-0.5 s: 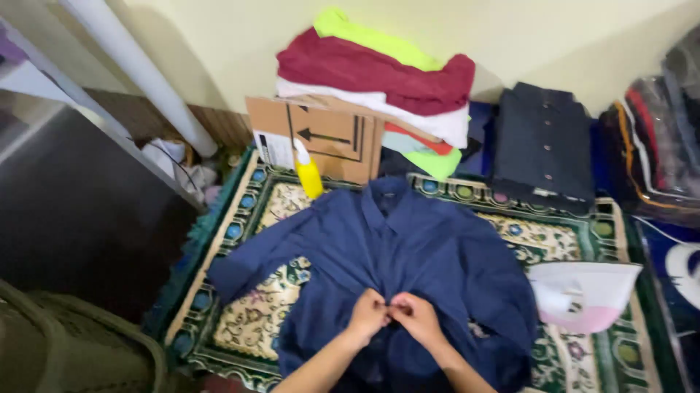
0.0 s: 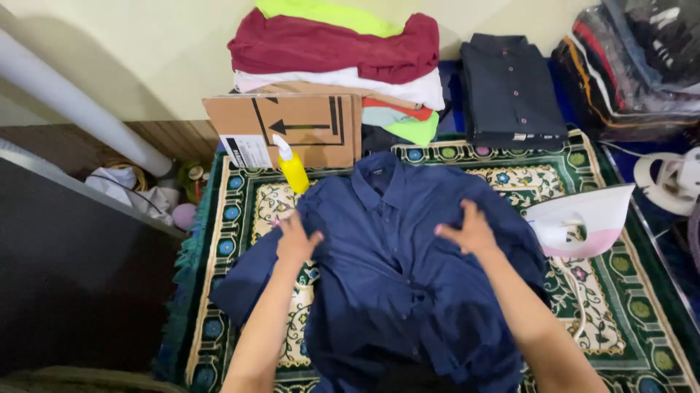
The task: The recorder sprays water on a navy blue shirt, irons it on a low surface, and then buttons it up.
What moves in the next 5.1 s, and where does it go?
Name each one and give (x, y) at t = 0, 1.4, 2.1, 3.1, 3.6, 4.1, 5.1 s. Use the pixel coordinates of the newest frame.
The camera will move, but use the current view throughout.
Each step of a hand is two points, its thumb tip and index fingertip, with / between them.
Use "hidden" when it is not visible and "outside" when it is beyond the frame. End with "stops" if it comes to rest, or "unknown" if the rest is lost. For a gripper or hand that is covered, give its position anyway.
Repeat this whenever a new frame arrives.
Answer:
navy blue button-up shirt: (405, 273) (378, 245) (378, 246) stops
left hand: (313, 232)/(295, 215) (375, 258)/(379, 251) (371, 241)/(373, 240) (374, 238)/(371, 240) (373, 237)/(373, 231) (379, 270)/(379, 262) (384, 267)/(384, 263)
right hand: (439, 231)/(456, 210) (386, 240)/(385, 228) (381, 241)/(381, 232) (383, 245)/(379, 240) (393, 240)/(392, 235) (397, 268)/(397, 260) (386, 270)/(386, 267)

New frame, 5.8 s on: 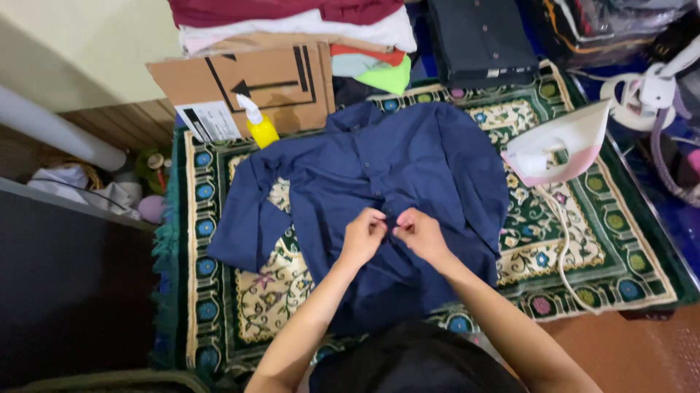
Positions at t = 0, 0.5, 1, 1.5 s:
left hand: (382, 227)/(381, 219) (393, 248)/(388, 250) (393, 251)/(393, 252) (388, 253)/(390, 252)
right hand: (397, 231)/(401, 222) (407, 248)/(411, 244) (402, 251)/(405, 245) (400, 253)/(397, 250)

